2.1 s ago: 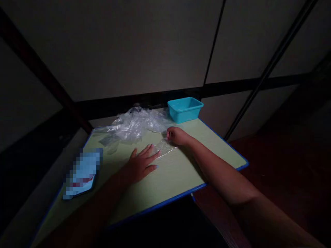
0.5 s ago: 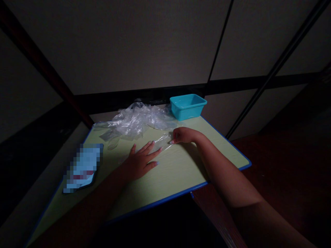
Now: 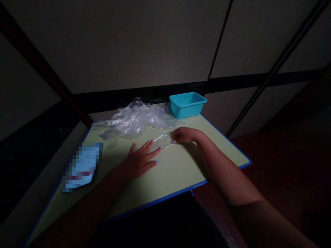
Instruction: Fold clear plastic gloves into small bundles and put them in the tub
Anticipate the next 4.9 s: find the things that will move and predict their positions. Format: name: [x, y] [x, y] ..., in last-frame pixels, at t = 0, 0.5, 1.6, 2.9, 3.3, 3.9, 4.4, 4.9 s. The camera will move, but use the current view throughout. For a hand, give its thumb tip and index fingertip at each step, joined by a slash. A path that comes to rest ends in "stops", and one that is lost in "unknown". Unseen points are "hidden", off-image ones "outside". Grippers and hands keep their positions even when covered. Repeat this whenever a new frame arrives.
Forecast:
right hand: [176, 142]/[175, 142] [177, 141]/[176, 141] [179, 142]/[176, 141] [169, 142]/[178, 137] [170, 143]/[178, 133] [175, 139]/[183, 130] [176, 130]/[185, 124] [163, 145]/[166, 124]

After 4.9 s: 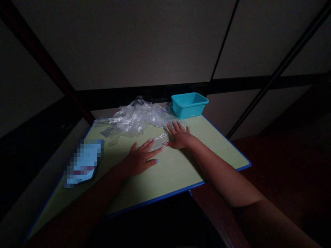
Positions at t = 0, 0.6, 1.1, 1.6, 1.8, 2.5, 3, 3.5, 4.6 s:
clear plastic glove: [159, 143] [160, 143] [156, 149] [153, 146] [153, 146] [152, 145] [149, 145] [147, 149] [146, 149]
left hand: [156, 160]/[162, 149] [156, 160]/[161, 147] [156, 157]/[156, 140] [165, 162]/[161, 142] [165, 161]/[159, 143] [158, 157]/[149, 142] [151, 143]/[149, 133] [105, 131]/[122, 132] [106, 130]/[123, 134]
right hand: [164, 144]/[167, 123] [172, 139]/[173, 124] [155, 156]/[150, 138] [156, 156]/[152, 140] [156, 156]/[152, 140] unknown

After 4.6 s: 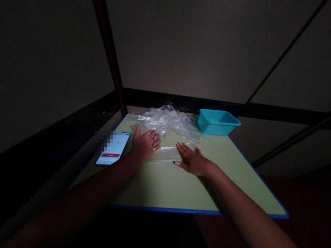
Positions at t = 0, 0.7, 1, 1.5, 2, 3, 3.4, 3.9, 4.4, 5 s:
left hand: [138, 126]/[152, 133] [153, 130]/[149, 139] [152, 129]/[149, 141] [140, 125]/[154, 135] [141, 123]/[155, 134] [146, 125]/[158, 134] [145, 125]/[159, 133] stops

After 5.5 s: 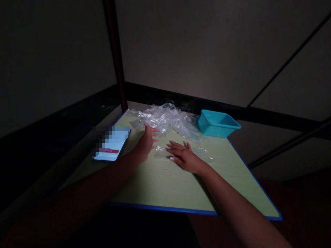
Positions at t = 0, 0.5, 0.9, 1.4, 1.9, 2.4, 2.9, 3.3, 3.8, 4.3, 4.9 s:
left hand: [145, 123]/[159, 132] [146, 122]/[160, 132] [146, 122]/[160, 132] [147, 123]/[160, 132] [175, 159]/[176, 142] [172, 164]/[170, 149] [172, 159]/[175, 146] [171, 153]/[175, 151] [170, 156]/[174, 158] [170, 156]/[174, 159] [172, 160]/[175, 160]
right hand: [171, 159]/[165, 150] [171, 160]/[164, 148] [171, 162]/[165, 153] [170, 166]/[163, 152] [167, 171]/[168, 141] [176, 156]/[176, 142] [182, 151]/[181, 139] [182, 150]/[183, 147] [181, 153]/[183, 149] [179, 154]/[180, 150] [191, 157]/[191, 159]

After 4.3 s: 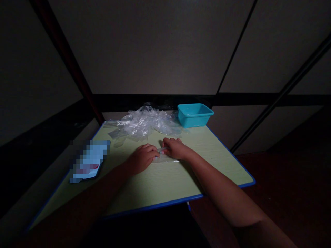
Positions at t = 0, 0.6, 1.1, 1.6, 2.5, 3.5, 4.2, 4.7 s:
left hand: [154, 156]/[159, 158] [157, 160]/[160, 158] [157, 160]/[162, 157] [157, 160]/[161, 158] [157, 161]/[162, 158] [164, 175]/[171, 156] [165, 177]/[173, 163] [165, 176]/[172, 160]
right hand: [163, 152]/[163, 148] [175, 152]/[175, 153] [179, 148]/[180, 150] [180, 146]/[184, 149] [176, 161]/[182, 164] [176, 143]/[173, 140] [195, 166]/[186, 161] [190, 150]/[189, 147]

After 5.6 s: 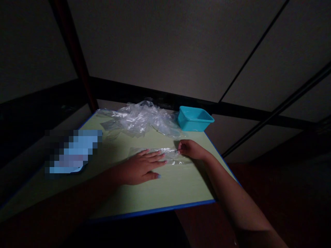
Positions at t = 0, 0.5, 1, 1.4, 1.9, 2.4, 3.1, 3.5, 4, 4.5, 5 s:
clear plastic glove: [162, 155] [163, 155] [163, 156] [164, 155] [166, 156] [170, 155] stops
left hand: [159, 178]/[167, 163] [159, 175]/[167, 163] [159, 176]/[166, 163] [158, 175]/[166, 163] [160, 172]/[169, 155] [174, 164]/[178, 152] [173, 165]/[177, 152] [173, 165]/[176, 152] [172, 165]/[177, 153] [173, 165]/[177, 153] [171, 166]/[180, 157]
right hand: [178, 152]/[179, 151] [178, 151]/[177, 149] [179, 153]/[178, 155] [180, 151]/[182, 155] [181, 154]/[182, 153] [183, 152]/[181, 154] [177, 140]/[177, 146] [183, 155]/[184, 153] [191, 160]/[189, 162] [189, 162]/[189, 161] [192, 158]/[193, 157]

